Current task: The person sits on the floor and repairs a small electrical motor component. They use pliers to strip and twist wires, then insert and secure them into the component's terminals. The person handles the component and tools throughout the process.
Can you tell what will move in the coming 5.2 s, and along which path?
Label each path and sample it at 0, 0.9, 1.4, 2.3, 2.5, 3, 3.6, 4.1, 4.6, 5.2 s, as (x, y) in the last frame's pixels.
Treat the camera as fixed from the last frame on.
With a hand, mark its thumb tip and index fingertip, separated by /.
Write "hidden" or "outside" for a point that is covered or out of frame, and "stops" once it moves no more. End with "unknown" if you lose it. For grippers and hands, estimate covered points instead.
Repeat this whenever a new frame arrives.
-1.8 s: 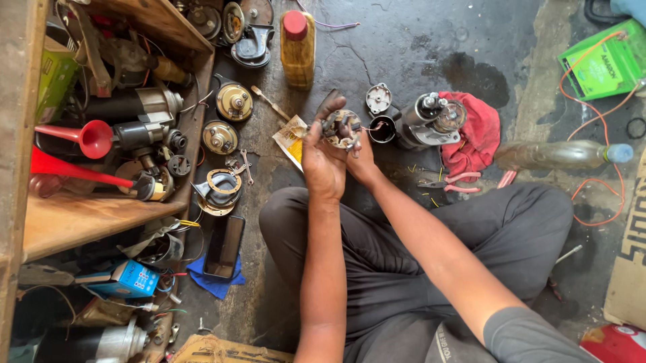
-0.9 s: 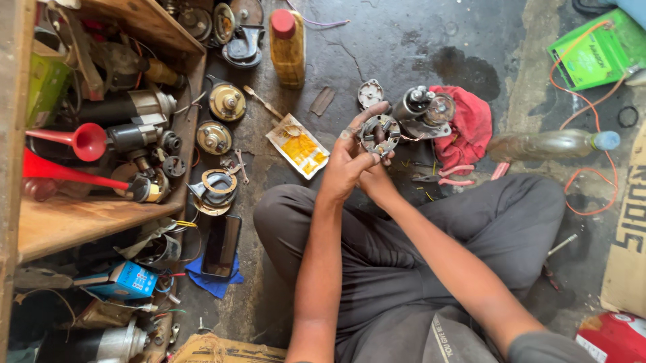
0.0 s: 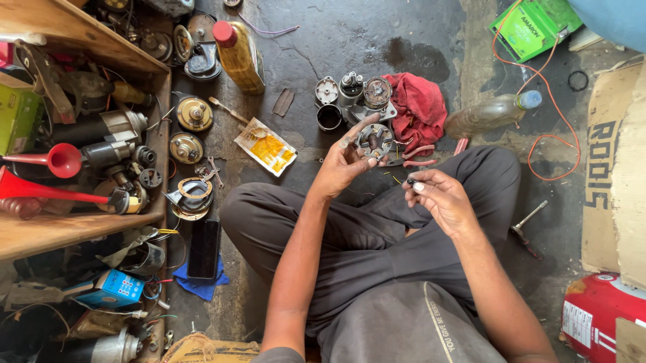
round metal brush holder plate: (374, 142) (379, 144) (382, 145) (386, 145) (386, 146) (390, 147) (392, 148) (396, 153) (399, 154) (402, 157)
small black carbon brush: (411, 182) hidden hidden (404, 196) (404, 183) (419, 178) (412, 170) (416, 166) (409, 165) hidden
left hand: (378, 164)/(377, 117) (381, 165)/(383, 118) (383, 167)/(386, 119) (385, 167)/(387, 120) (387, 169)/(389, 120) (389, 173)/(392, 123) (391, 173)/(393, 124) (395, 179)/(399, 129) (399, 181)/(403, 133) (401, 183)/(406, 136)
right hand: (420, 185)/(413, 177) (351, 347)/(349, 340) (361, 355)/(363, 350) (410, 204)/(402, 190) (413, 189)/(408, 175) (430, 165)/(419, 170) (417, 175)/(416, 161) (424, 173)/(416, 157) (408, 171)/(418, 156) (402, 173)/(407, 157)

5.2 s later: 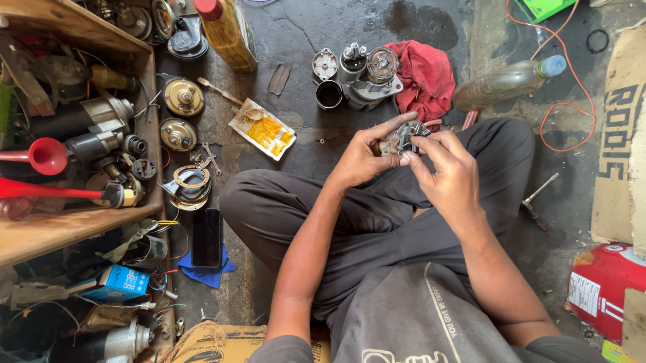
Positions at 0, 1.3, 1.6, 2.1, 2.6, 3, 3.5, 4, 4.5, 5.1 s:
round metal brush holder plate: (409, 137) (407, 138) (408, 141) (414, 142) (417, 146) (413, 141) (415, 144) (426, 152) stops
left hand: (407, 164)/(413, 113) (401, 165)/(404, 113) (401, 166)/(405, 115) (405, 167)/(410, 118) (407, 170)/(415, 122) (406, 167)/(410, 118) (407, 170)/(411, 122) (415, 174)/(424, 128) (420, 175)/(431, 131) (420, 174)/(432, 131)
right hand: (409, 155)/(414, 137) (433, 168)/(444, 138) (433, 173)/(451, 152) (420, 169)/(428, 154) (422, 166)/(429, 152) (432, 173)/(435, 166) (449, 182)/(447, 167) (444, 163)/(447, 153) (440, 158)/(445, 151) (436, 157)/(442, 153)

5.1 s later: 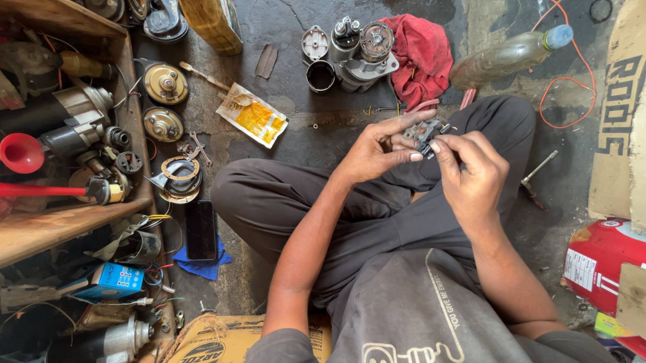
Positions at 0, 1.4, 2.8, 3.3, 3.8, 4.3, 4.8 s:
round metal brush holder plate: (426, 135) (423, 131) (413, 130) (414, 128) (414, 132) (414, 140) (421, 141)
left hand: (418, 158)/(430, 113) (412, 159)/(418, 111) (410, 155)/(411, 107) (408, 154)/(407, 108) (406, 157)/(408, 105) (408, 167)/(415, 116) (414, 168)/(424, 116)
right hand: (435, 141)/(441, 136) (431, 154)/(438, 144) (430, 143)/(423, 141) (423, 149)/(426, 141) (428, 154)/(436, 139) stops

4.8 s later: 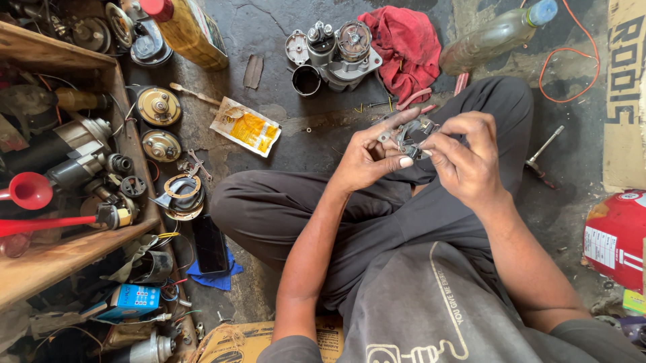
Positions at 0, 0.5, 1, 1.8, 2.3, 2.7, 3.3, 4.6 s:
round metal brush holder plate: (414, 136) (417, 137) (412, 134) (410, 133) (413, 139) (412, 133) (337, 94) (380, 103)
left hand: (410, 164)/(414, 111) (410, 163)/(414, 113) (406, 160)/(408, 114) (404, 159)/(405, 110) (408, 165)/(408, 117) (408, 156)/(401, 110) (341, 116)/(307, 111) (377, 122)/(347, 117)
right hand: (423, 147)/(427, 138) (429, 149)/(428, 139) (419, 159)/(424, 144) (412, 159)/(422, 142) (418, 159)/(423, 148) (420, 153)/(426, 137) (360, 160)/(362, 155) (407, 135)/(405, 116)

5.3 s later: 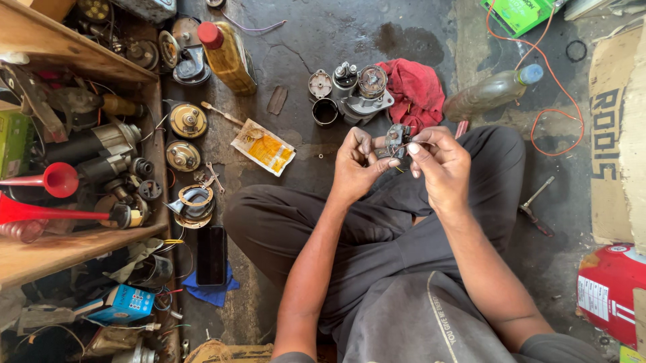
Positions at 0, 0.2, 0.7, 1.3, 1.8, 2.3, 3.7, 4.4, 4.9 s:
left hand: (393, 161)/(365, 151) (392, 161)/(366, 151) (394, 163)/(368, 152) (392, 158)/(360, 157) (392, 153)/(361, 160) (390, 153)/(363, 162) (391, 153)/(364, 166) (393, 155)/(364, 168) (396, 160)/(368, 163)
right hand: (413, 148)/(416, 142) (408, 152)/(410, 148) (404, 157)/(405, 153) (402, 167)/(403, 161) (411, 163)/(417, 147) (396, 156)/(401, 149) (403, 163)/(405, 152) stops

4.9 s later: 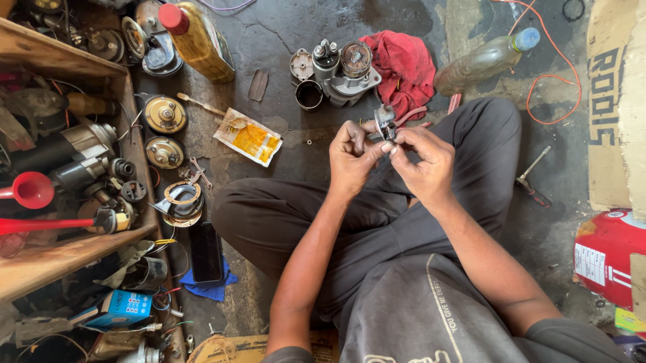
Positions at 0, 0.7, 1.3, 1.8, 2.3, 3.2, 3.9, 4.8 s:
round metal brush holder plate: (385, 123) (381, 123) (377, 118) (383, 121) (383, 121) (382, 121) (392, 127) (402, 134)
short thin yellow wire: hidden hidden (391, 148) (390, 149) (390, 150) (391, 150) (407, 152) hidden
left hand: (387, 143)/(359, 148) (386, 147)/(351, 160) (380, 137)/(348, 151) (389, 139)/(356, 152) (388, 139)/(357, 151) (389, 140)/(359, 157) (395, 148)/(358, 160) (400, 153)/(366, 162)
right hand: (393, 147)/(399, 138) (398, 147)/(399, 139) (413, 143)/(398, 138) (404, 139)/(401, 133) (404, 142)/(401, 136) (399, 136)/(404, 134) (424, 136)/(411, 131) (410, 151)/(417, 149)

